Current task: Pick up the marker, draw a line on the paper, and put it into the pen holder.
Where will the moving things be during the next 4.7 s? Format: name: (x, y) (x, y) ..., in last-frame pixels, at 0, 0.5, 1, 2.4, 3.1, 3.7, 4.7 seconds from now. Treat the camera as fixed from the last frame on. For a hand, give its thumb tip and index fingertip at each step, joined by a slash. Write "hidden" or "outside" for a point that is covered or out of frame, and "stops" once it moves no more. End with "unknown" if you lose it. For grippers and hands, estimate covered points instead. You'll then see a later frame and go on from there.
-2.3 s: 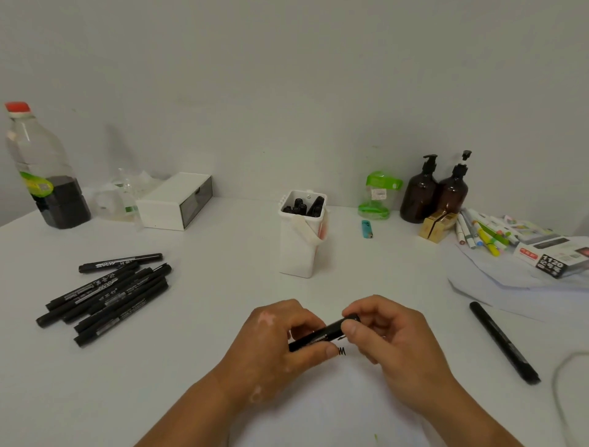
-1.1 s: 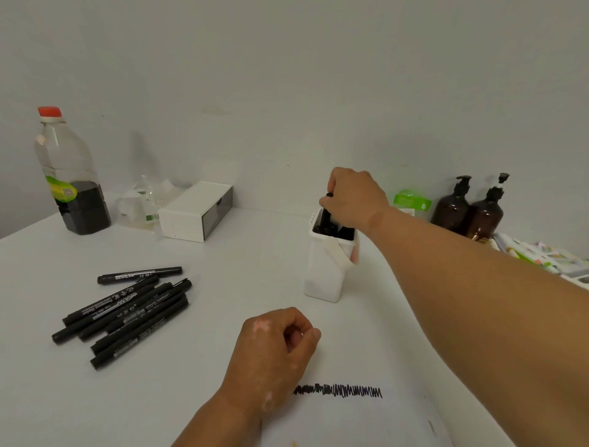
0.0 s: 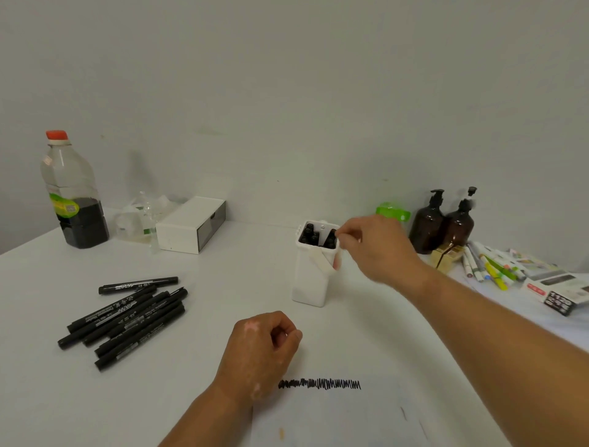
black marker: (142, 323) (142, 323) (157, 311) (344, 350) (381, 364) (384, 367) (395, 367)
left hand: (298, 331)/(295, 341) (297, 342)/(295, 352) (142, 341)/(141, 333) (322, 352)/(321, 333) (369, 381)/(351, 384) (374, 376)/(359, 382) (355, 410)/(350, 366)
right hand: (346, 235)/(337, 241) (371, 366)/(360, 368) (355, 380)/(356, 395) (367, 364)/(373, 349) (361, 366)/(357, 374) (360, 368)/(365, 376) (365, 374)/(368, 371)

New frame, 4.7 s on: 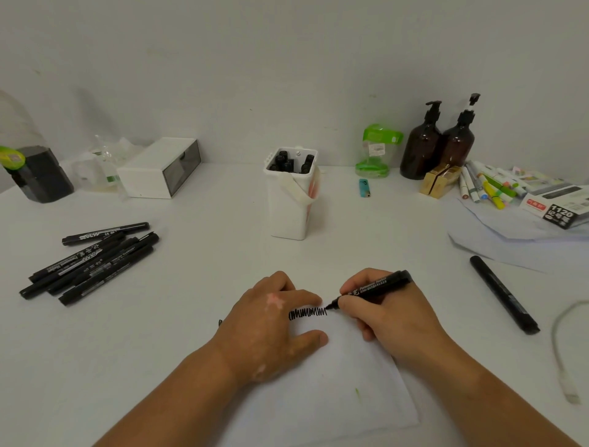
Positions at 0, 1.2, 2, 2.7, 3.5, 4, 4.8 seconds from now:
black marker: (370, 289) (375, 288) (389, 269) (349, 281) (336, 283) (301, 263) (316, 289)
left hand: (329, 334)/(327, 293) (329, 333)/(325, 296) (296, 296)/(291, 276) (309, 294)/(317, 283) (298, 275)/(298, 282) (300, 273)/(305, 254) (317, 298)/(317, 287)
right hand: (340, 300)/(342, 296) (347, 300)/(347, 294) (366, 272)/(362, 267) (355, 287)/(346, 270) (337, 296)/(350, 287) (335, 290)/(330, 277) (343, 281)/(346, 272)

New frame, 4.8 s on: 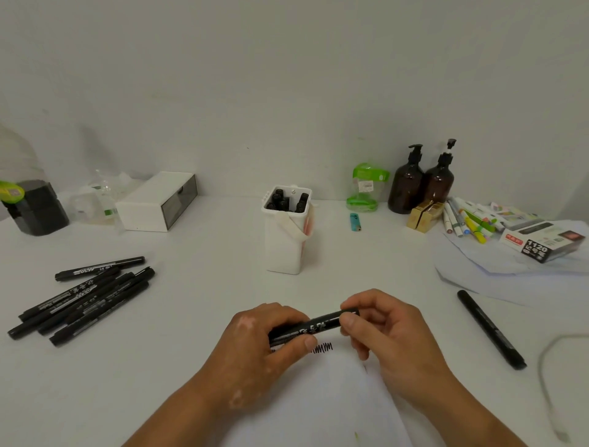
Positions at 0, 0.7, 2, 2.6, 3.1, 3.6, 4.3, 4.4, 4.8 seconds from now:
black marker: (313, 326) (314, 147) (292, 201) (292, 201) hidden hidden hidden hidden hidden
black marker: (112, 296) (112, 296) (112, 296) (112, 296) (121, 289) (113, 298) (300, 294) (299, 301) (305, 318)
left hand: (314, 337)/(313, 325) (267, 299)/(268, 305) (265, 298)/(266, 304) (262, 311)/(265, 318) (131, 295)/(131, 291) (121, 316)/(123, 313) (304, 310)/(310, 298) (302, 315)/(303, 299) (290, 327)/(288, 303)
right hand: (339, 320)/(341, 310) (324, 123)/(325, 122) (305, 172)/(299, 183) (345, 323)/(341, 336) (330, 335)/(332, 349) (332, 335)/(335, 350) (324, 330)/(336, 325) (324, 331)/(331, 324) (335, 324)/(337, 309)

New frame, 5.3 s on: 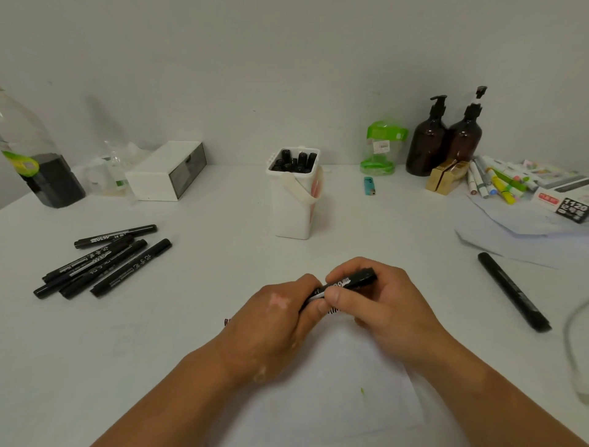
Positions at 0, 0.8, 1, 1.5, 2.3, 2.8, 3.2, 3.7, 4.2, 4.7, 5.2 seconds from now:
black marker: (339, 287) (351, 288) (354, 288) (392, 270) (375, 287) (374, 289) (378, 286) (401, 264) (389, 263) (352, 274) (328, 280)
left hand: (331, 298)/(319, 304) (346, 298)/(333, 309) (349, 298)/(341, 305) (333, 331)/(320, 289) (326, 334)/(326, 290) (328, 333)/(328, 289) (328, 334)/(326, 290) (271, 298)/(305, 273) (302, 283)/(297, 265) (312, 284)/(316, 272) (299, 269)/(296, 284)
right hand: (328, 293)/(328, 285) (336, 288)/(333, 291) (339, 288)/(334, 288) (389, 270)/(371, 262) (354, 297)/(349, 293) (355, 299)/(350, 295) (358, 297)/(352, 294) (373, 266)/(379, 272) (385, 263)/(380, 263) (364, 276)/(359, 266) (366, 259)/(347, 280)

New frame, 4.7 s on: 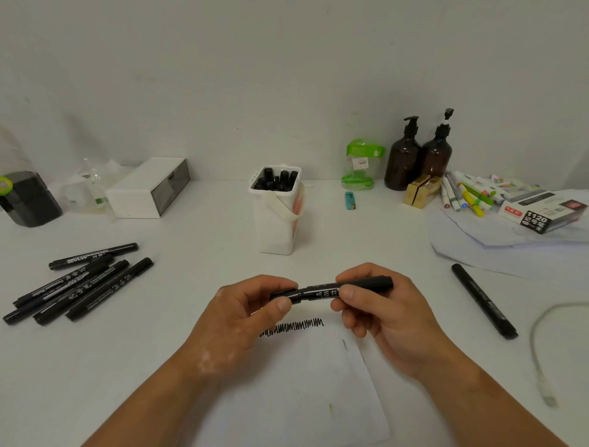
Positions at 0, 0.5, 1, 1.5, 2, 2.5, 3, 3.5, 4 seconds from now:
black marker: (331, 290) (308, 297) (304, 297) (285, 286) (292, 306) (307, 131) (290, 157) (286, 185) (290, 179)
left hand: (293, 301)/(297, 289) (280, 287)/(277, 301) (274, 283)/(271, 299) (282, 291)/(283, 276) (307, 314)/(308, 302) (254, 273)/(253, 280) stops
right hand: (343, 292)/(338, 282) (345, 275)/(327, 296) (339, 274)/(325, 301) (313, 287)/(310, 297) (309, 300)/(306, 287) (333, 97)/(347, 95) (290, 138)/(296, 124) (293, 170)/(292, 174) (309, 188)/(307, 198)

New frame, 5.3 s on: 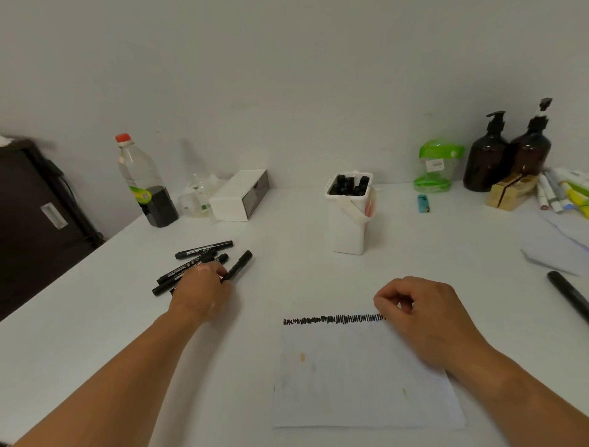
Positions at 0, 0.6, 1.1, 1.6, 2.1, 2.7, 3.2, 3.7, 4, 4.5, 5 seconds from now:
black marker: (228, 275) (353, 263) (369, 281) (389, 286) (399, 291) (453, 287) (434, 300) (439, 299) (442, 298) (465, 275) (423, 276)
left hand: (225, 280)/(226, 275) (361, 280)/(358, 274) (357, 291)/(359, 272) (377, 292)/(370, 301) (391, 295)/(386, 299) (404, 338)/(392, 302) (404, 338)/(391, 303) (404, 337)/(390, 303) (403, 338)/(391, 303) (346, 291)/(352, 283) (358, 288)/(358, 274)
right hand: (379, 305)/(379, 314) (362, 303)/(377, 287) (398, 273)/(392, 273) (385, 283)/(380, 285) (381, 289)/(387, 295) (422, 297)/(420, 295) (408, 310)/(408, 306) (414, 310)/(412, 307) (416, 310)/(414, 306) (433, 279)/(438, 279) (422, 269)/(417, 277)

